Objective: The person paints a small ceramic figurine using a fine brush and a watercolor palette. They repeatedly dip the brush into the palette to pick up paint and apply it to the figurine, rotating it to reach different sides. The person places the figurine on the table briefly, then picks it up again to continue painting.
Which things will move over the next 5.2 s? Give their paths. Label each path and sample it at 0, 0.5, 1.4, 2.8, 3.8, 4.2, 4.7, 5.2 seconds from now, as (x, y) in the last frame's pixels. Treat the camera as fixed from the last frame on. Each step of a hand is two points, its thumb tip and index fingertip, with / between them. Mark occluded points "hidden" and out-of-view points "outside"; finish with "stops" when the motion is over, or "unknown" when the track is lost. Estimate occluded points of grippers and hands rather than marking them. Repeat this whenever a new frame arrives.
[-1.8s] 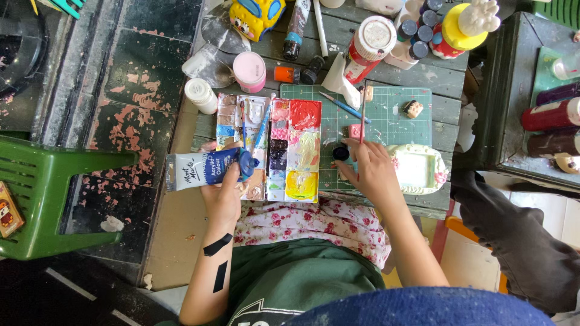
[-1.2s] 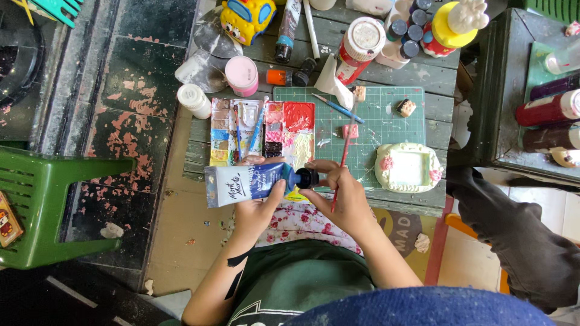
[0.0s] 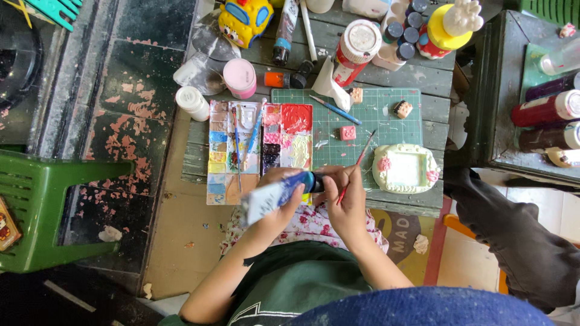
blue acrylic paint tube: (275, 195) (273, 188) (270, 195) (264, 48) (296, 50) stops
black paint tube cap: (317, 182) (314, 181) (321, 197) hidden hidden (262, 62) stops
fine red paintbrush: (357, 165) (349, 160) (336, 182) (430, 157) (425, 158) (435, 181) (432, 193) (410, 196)
small tan and black cube figurine: hidden hidden hidden (338, 173) (338, 173) (337, 173) (336, 183) (323, 207)
left hand: (301, 187)/(294, 175) (297, 185)/(297, 171) (299, 199)/(305, 196) (280, 47)/(255, 11) (321, 89)/(319, 81) (328, 189)/(330, 158) (327, 199)/(327, 177) (315, 217)/(318, 190)
right hand: (325, 178)/(341, 181) (318, 176)/(330, 173) (332, 178)/(330, 183) (380, 159)/(391, 170) (460, 213)/(441, 184) (443, 184)/(446, 186) (420, 190)/(413, 189) (381, 199)/(376, 198)

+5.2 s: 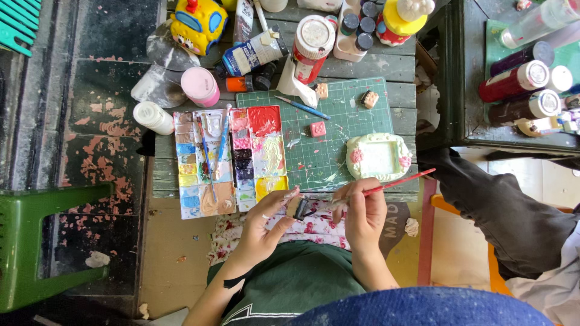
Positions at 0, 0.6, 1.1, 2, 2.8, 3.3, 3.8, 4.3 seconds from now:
fine red paintbrush: (385, 186) (388, 185) (388, 186) (381, 183) (396, 205) (382, 211) (378, 206) (378, 206)
left hand: (295, 218)/(295, 191) (296, 220)/(299, 194) (299, 223)/(302, 197) (296, 224)/(294, 201) (297, 222)/(290, 201) (294, 222)/(288, 199) (295, 222)/(291, 202) (295, 222)/(292, 203)
right hand: (358, 192)/(353, 192) (365, 189)/(360, 193) (370, 186)/(365, 188) (369, 182)/(362, 185) (378, 205)/(373, 200) (372, 211)/(367, 204) (367, 205)/(362, 201) (367, 205)/(361, 200)

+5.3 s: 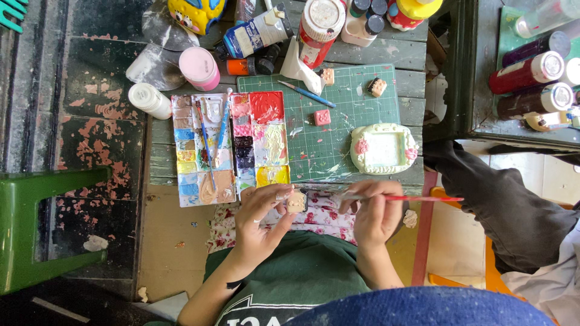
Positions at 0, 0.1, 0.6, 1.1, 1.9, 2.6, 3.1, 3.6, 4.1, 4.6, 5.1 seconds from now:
fine red paintbrush: (394, 197) (406, 186) (377, 134) (292, 146) (169, 148) (153, 145) (154, 142) (155, 147) (165, 158) (167, 163) (171, 166)
small tan and black cube figurine: (296, 202) (289, 197) (167, 175) (259, 174) (189, 167) (188, 159) (187, 156) (188, 159) (199, 171) (204, 179) (207, 182)
wide flat brown paintbrush: hidden hidden hidden hidden hidden outside outside outside outside (333, 48) (304, 152)
left hand: (295, 213)/(288, 191) (286, 207)/(279, 184) (168, 189)/(152, 174) (243, 186)/(261, 161) (181, 174)/(185, 152) (184, 168)/(175, 150) (184, 164)/(177, 147) (184, 168)/(176, 150) (196, 181)/(189, 163) (201, 189)/(194, 169) (204, 192)/(196, 172)
right hand: (379, 194)/(374, 191) (394, 181)/(393, 177) (368, 130)/(369, 127) (287, 143)/(293, 142) outside outside outside outside outside (362, 30)/(362, 33) (332, 148)/(326, 146)

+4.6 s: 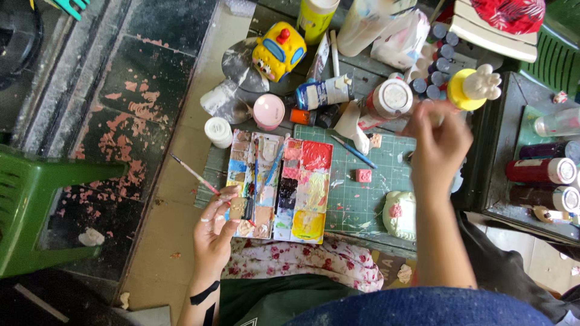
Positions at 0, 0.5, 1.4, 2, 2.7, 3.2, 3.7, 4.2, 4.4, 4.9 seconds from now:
fine red paintbrush: (210, 187) (214, 190) (217, 191) (217, 193) (216, 191) (217, 190) (219, 189) (225, 185) (253, 195) (305, 213)
small tan and black cube figurine: (241, 208) (244, 211) (248, 213) (247, 214) (246, 213) (248, 212) (248, 210) (251, 204) (269, 208) (303, 218)
wide flat brown paintbrush: (390, 120) (332, 198) (324, 208) (325, 210) (329, 204) (327, 205) (328, 202) (488, 76) outside hidden
left hand: (237, 218)/(233, 196) (240, 222)/(235, 199) (244, 222)/(240, 200) (244, 223)/(239, 200) (242, 222)/(238, 199) (244, 222)/(239, 199) (244, 219)/(240, 197) (246, 214)/(243, 194) (264, 218)/(264, 195) (291, 225)/(309, 207)
right hand: (420, 113)/(419, 115) (360, 200)/(355, 197) (345, 217)/(342, 214) (346, 220)/(345, 220) (347, 210)/(349, 204) (341, 212)/(345, 208) (342, 207)/(346, 203) (509, 67)/(513, 68) outside (302, 232)/(313, 223)

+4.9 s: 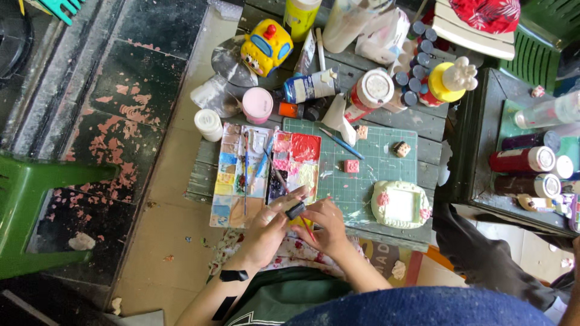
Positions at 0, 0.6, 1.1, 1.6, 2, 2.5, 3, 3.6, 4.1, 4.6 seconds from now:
fine red paintbrush: (295, 205) (321, 204) (319, 199) (320, 198) (321, 193) stops
small tan and black cube figurine: (294, 208) (201, 203) (212, 203) (215, 202) (216, 200) (217, 201) (218, 201) (220, 199) stops
left hand: (282, 215)/(299, 198) (193, 216)/(194, 192) (205, 214)/(209, 189) (210, 212)/(210, 191) (212, 212)/(209, 189) (213, 212)/(212, 190) (213, 212)/(211, 191) (214, 210)/(212, 191) (217, 211)/(213, 191) (219, 210)/(213, 192)
right hand: (294, 224)/(304, 214) (343, 208)/(331, 208) (340, 199)/(328, 200) (341, 195)/(330, 197) (340, 193)/(328, 194) (339, 192)/(328, 194) (341, 196)/(330, 197) (340, 193)/(328, 195) stops

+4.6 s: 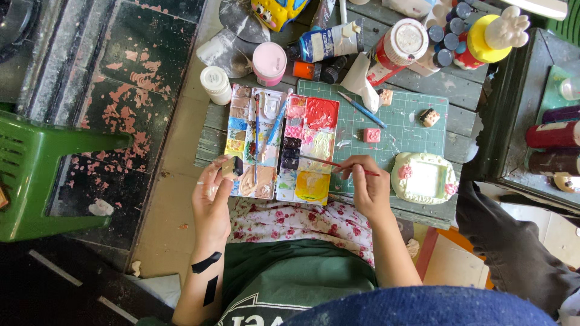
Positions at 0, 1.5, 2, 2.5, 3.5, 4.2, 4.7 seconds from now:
fine red paintbrush: (337, 165) (341, 158) (337, 165) (341, 153) (340, 151) (312, 136) (326, 137)
right hand: (359, 164)/(347, 163) (366, 152)/(354, 155) (357, 162)/(344, 164) (364, 150)/(351, 152) (363, 149)/(351, 151) (317, 132)/(315, 131) (338, 129)/(331, 132)

